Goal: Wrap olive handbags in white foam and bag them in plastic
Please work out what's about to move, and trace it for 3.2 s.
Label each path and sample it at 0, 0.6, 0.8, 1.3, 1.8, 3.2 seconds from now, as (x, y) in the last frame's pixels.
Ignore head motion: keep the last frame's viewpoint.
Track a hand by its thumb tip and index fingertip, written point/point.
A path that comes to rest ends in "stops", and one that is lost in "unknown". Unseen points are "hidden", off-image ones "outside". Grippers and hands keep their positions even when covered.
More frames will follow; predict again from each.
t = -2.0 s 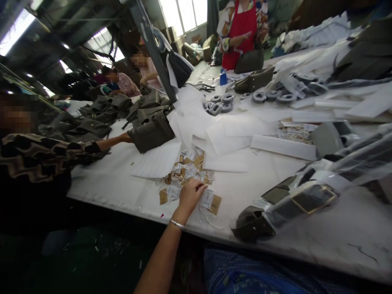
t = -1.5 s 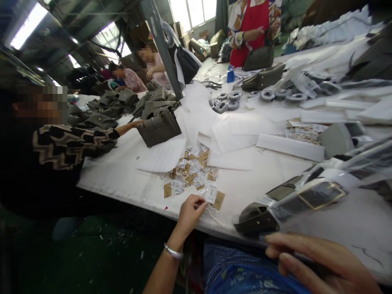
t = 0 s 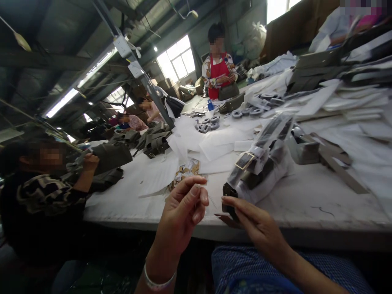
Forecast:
olive handbag with wrapped strap: (254, 176) (254, 176) (254, 176) (254, 176) (254, 176) (265, 169)
brown and white hang tag with string: (228, 220) (282, 221) (285, 219) (265, 208) hidden hidden
left hand: (199, 187)/(203, 182) (231, 181)/(232, 175) (227, 169)/(227, 166) (244, 181)/(242, 180) (220, 173)/(223, 181) unknown
right hand: (238, 210)/(225, 200) (263, 191)/(260, 199) (259, 181)/(256, 188) (243, 175)/(238, 181) (249, 200)/(246, 182) (234, 179)/(227, 164)

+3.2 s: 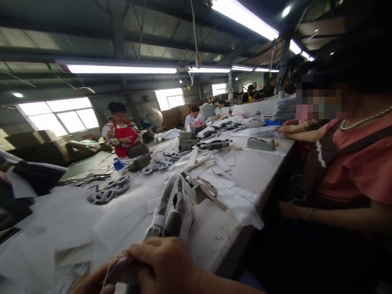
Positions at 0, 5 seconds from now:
olive handbag with wrapped strap: (167, 233) (103, 152)
right hand: (129, 277)/(119, 257) (104, 146)/(103, 144)

